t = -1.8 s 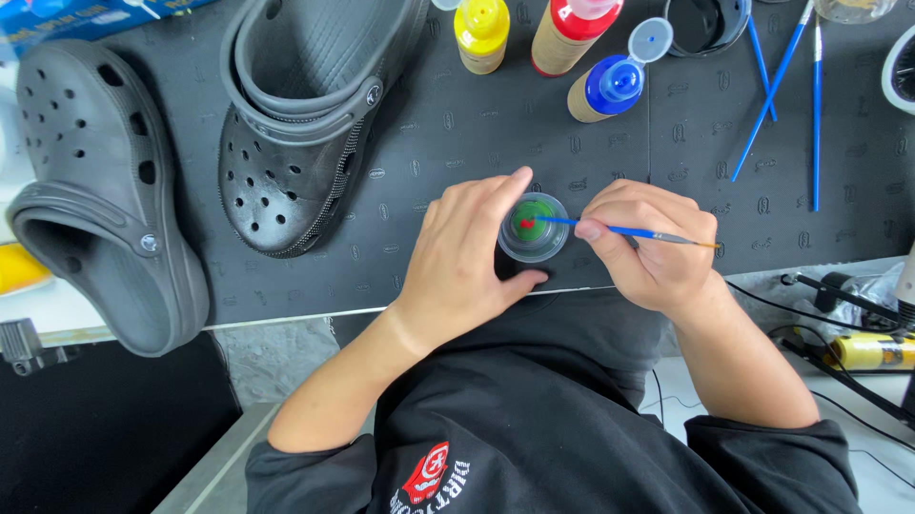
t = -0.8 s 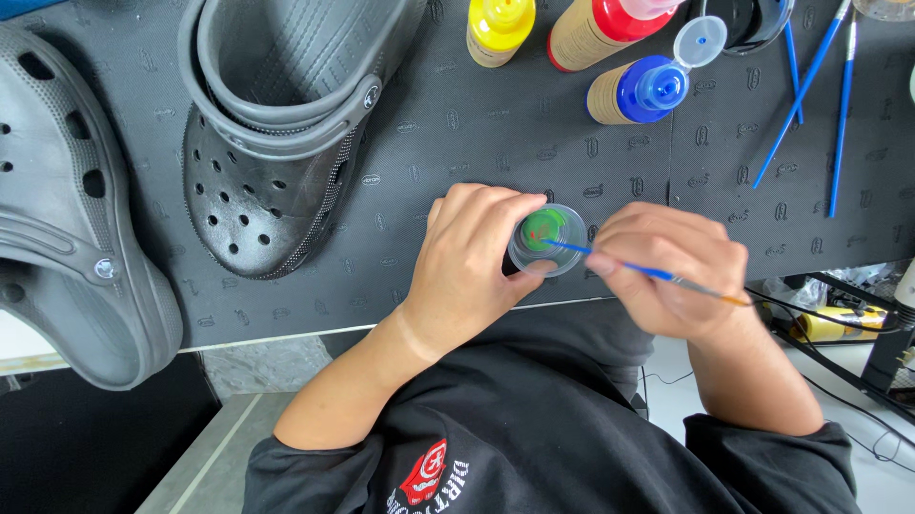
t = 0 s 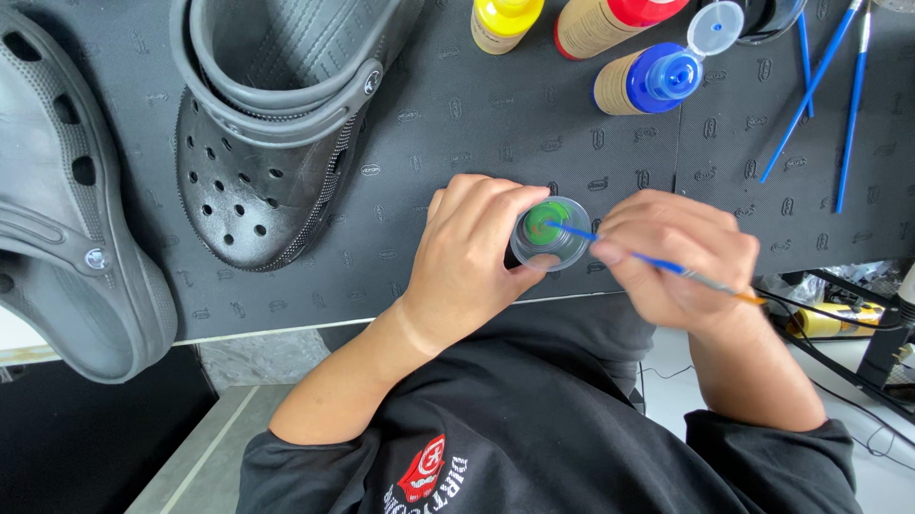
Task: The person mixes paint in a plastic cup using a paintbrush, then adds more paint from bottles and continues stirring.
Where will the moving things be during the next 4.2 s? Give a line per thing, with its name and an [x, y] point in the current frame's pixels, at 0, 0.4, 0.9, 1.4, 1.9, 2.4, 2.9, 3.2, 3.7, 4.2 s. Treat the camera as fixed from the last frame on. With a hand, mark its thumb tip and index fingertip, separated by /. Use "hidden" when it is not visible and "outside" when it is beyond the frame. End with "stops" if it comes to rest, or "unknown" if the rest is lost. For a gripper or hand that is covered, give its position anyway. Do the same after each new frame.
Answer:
blue paintbrush with orange bristles: [655, 261] [663, 258] [660, 258] [648, 263] [648, 270] [656, 263] [661, 258] [655, 250] [645, 251] [636, 254]

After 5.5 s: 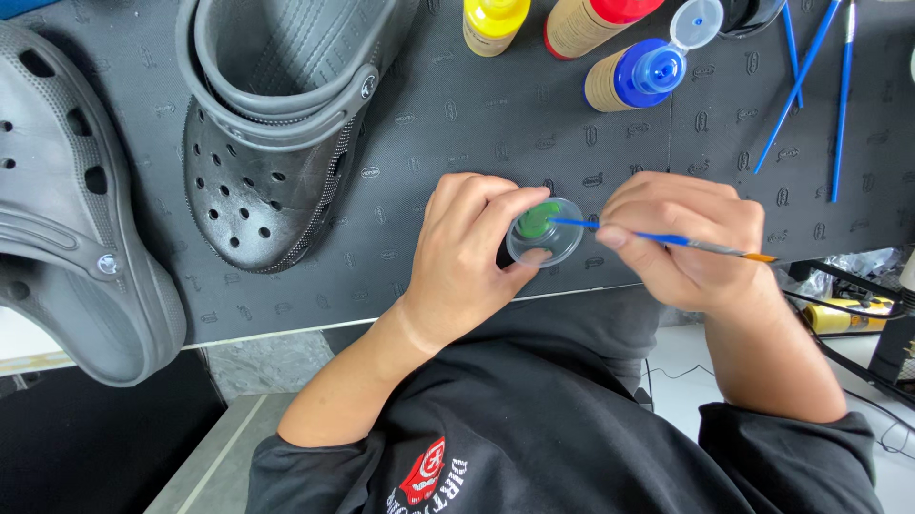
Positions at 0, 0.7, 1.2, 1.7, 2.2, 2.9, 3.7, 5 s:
clear plastic cup of green paint: [543, 230] [538, 242] [535, 248] [534, 250] [533, 255] [528, 252] [527, 248] [519, 251]
blue paintbrush with orange bristles: [662, 238] [662, 281] [676, 281] [658, 297] [658, 323] [668, 308] [656, 304] [647, 302]
left hand: [541, 254]/[544, 194] [542, 248]/[540, 207] [550, 261]/[539, 213] [543, 255]/[541, 217] [535, 249]/[543, 218] [539, 244]/[536, 215] [543, 240]/[528, 210] [540, 243]/[515, 216]
right hand: [593, 225]/[611, 219] [605, 251]/[616, 248] [607, 254]/[619, 252] [588, 273]/[605, 267] [586, 294]/[607, 276] [602, 269]/[619, 263] [594, 277]/[607, 271] [587, 266]/[599, 262]

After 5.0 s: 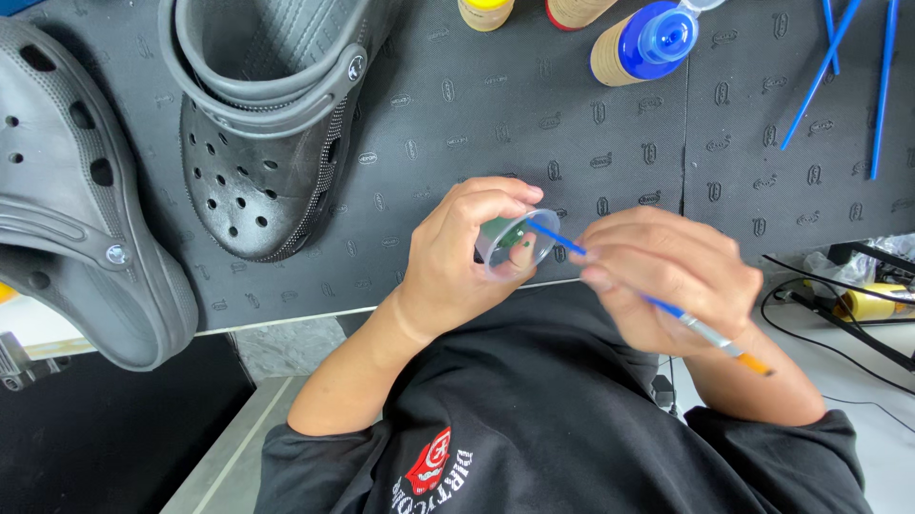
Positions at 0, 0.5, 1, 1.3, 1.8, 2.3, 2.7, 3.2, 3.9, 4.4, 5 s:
blue paintbrush with orange bristles: [649, 298] [637, 312] [652, 290] [640, 310] [665, 309] [675, 297] [671, 300] [643, 309] [634, 315] [656, 311] [651, 320]
left hand: [540, 234]/[511, 207] [536, 233]/[535, 196] [536, 242]/[534, 204] [546, 248]/[515, 200] [528, 261]/[543, 207] [531, 259]/[542, 213] [546, 254]/[537, 209] [550, 247]/[534, 206] [539, 241]/[517, 204] [543, 257]/[527, 207] [533, 246]/[528, 199]
right hand: [586, 259]/[597, 256] [568, 280]/[583, 269] [579, 253]/[599, 250] [572, 280]/[587, 278] [586, 279]/[604, 273] [593, 263]/[612, 256] [593, 265]/[611, 258] [581, 275]/[595, 272] [571, 284]/[582, 274] [580, 276]/[600, 266] [580, 290]/[600, 278]

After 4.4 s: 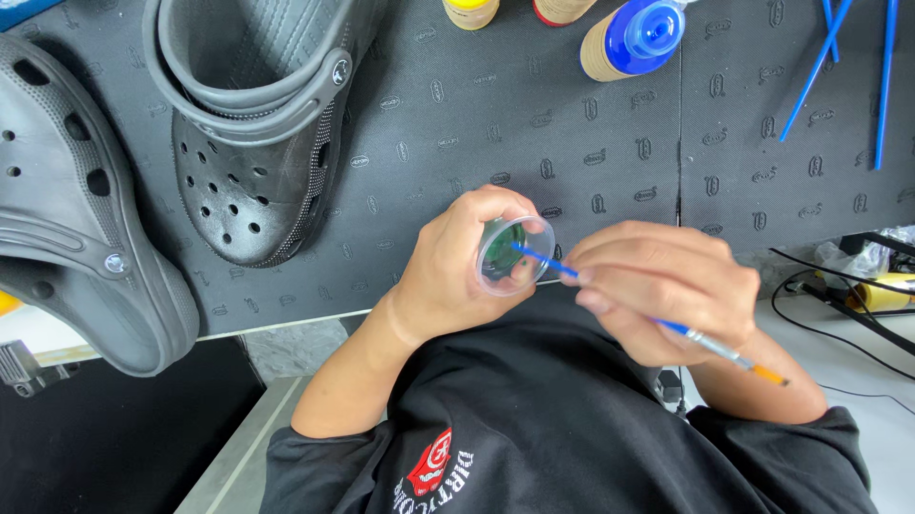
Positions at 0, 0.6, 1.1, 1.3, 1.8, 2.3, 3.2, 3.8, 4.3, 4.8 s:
blue paintbrush with orange bristles: [649, 316] [643, 324] [661, 310] [653, 311] [646, 301] [652, 296] [657, 325] [651, 321] [658, 296] [639, 286]
left hand: [538, 259]/[519, 211] [528, 249]/[520, 202] [537, 246]/[518, 213] [534, 245]/[515, 213] [526, 244]/[513, 212] [529, 235]/[501, 211] [527, 240]/[519, 214] [522, 237]/[520, 204] [534, 235]/[514, 199] [530, 230]/[527, 206]
right hand: [574, 280]/[592, 270] [573, 294]/[592, 282] [584, 273]/[600, 268] [589, 281]/[599, 278] [580, 263]/[599, 261] [592, 257]/[607, 262] [581, 288]/[605, 277] [572, 286]/[598, 275] [590, 263]/[606, 255] [572, 261]/[592, 259]

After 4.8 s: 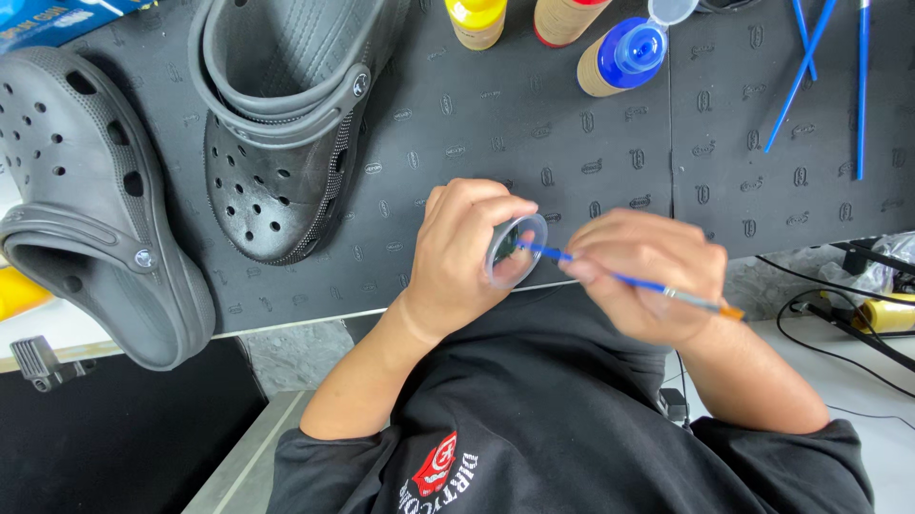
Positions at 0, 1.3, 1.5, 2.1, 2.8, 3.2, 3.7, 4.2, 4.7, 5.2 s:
clear plastic cup of green paint: [516, 248] [532, 243] [535, 237] [537, 241] [535, 242] [534, 243] [532, 242] [533, 244] stops
blue paintbrush with orange bristles: [629, 280] [653, 274] [657, 263] [657, 249] [647, 249] [651, 246] [644, 255] [631, 273] [631, 269] [640, 268]
left hand: [529, 234]/[525, 208] [535, 262]/[543, 202] [536, 266]/[542, 196] [524, 260]/[532, 207] [533, 266]/[525, 204] [529, 269]/[527, 205] [527, 266]/[527, 204] [526, 260]/[528, 207] [524, 263]/[530, 209] [528, 271]/[526, 218]
right hand: [567, 258]/[585, 255] [591, 244]/[604, 246] [593, 242]/[605, 248] [597, 226]/[612, 229] [587, 236]/[598, 239] [588, 234]/[603, 232] [584, 238]/[596, 239] [570, 260]/[588, 255] [568, 251]/[586, 249] [581, 248]/[593, 246]

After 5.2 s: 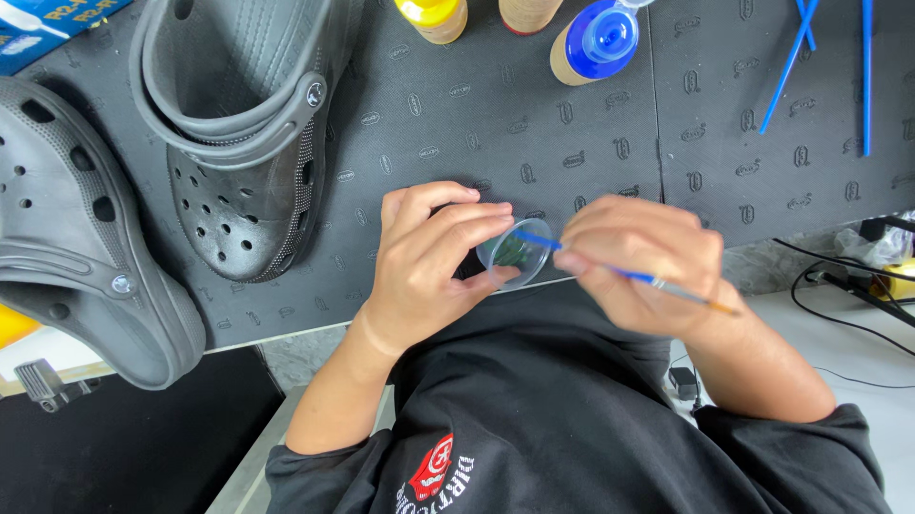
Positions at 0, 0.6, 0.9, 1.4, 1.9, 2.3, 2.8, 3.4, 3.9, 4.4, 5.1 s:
clear plastic cup of green paint: [516, 253] [512, 256] [513, 256] [510, 260] [494, 235] [503, 217] [505, 178] [497, 159] [497, 177] [493, 174] [491, 182]
blue paintbrush with orange bristles: [625, 273] [622, 281] [627, 294] [620, 294] [568, 256] [604, 204] [614, 199] [602, 183] [605, 185] [586, 192] [592, 193]
left hand: [514, 273]/[505, 222] [524, 282]/[493, 233] [524, 282]/[493, 232] [523, 288]/[492, 238] [507, 264]/[502, 205] [515, 246]/[508, 175] [507, 217]/[512, 140] [505, 200]/[501, 112] [500, 219]/[502, 136] [496, 207]/[490, 136] [489, 214]/[496, 143]
right hand: [563, 252]/[575, 251] [559, 264]/[574, 264] [560, 276]/[578, 275] [560, 272]/[575, 275] [523, 250]/[529, 253] [547, 195]/[552, 199] [553, 189]/[565, 182] [551, 184]/[554, 164] [543, 184]/[549, 157] [527, 191]/[538, 169] [529, 192]/[533, 165]

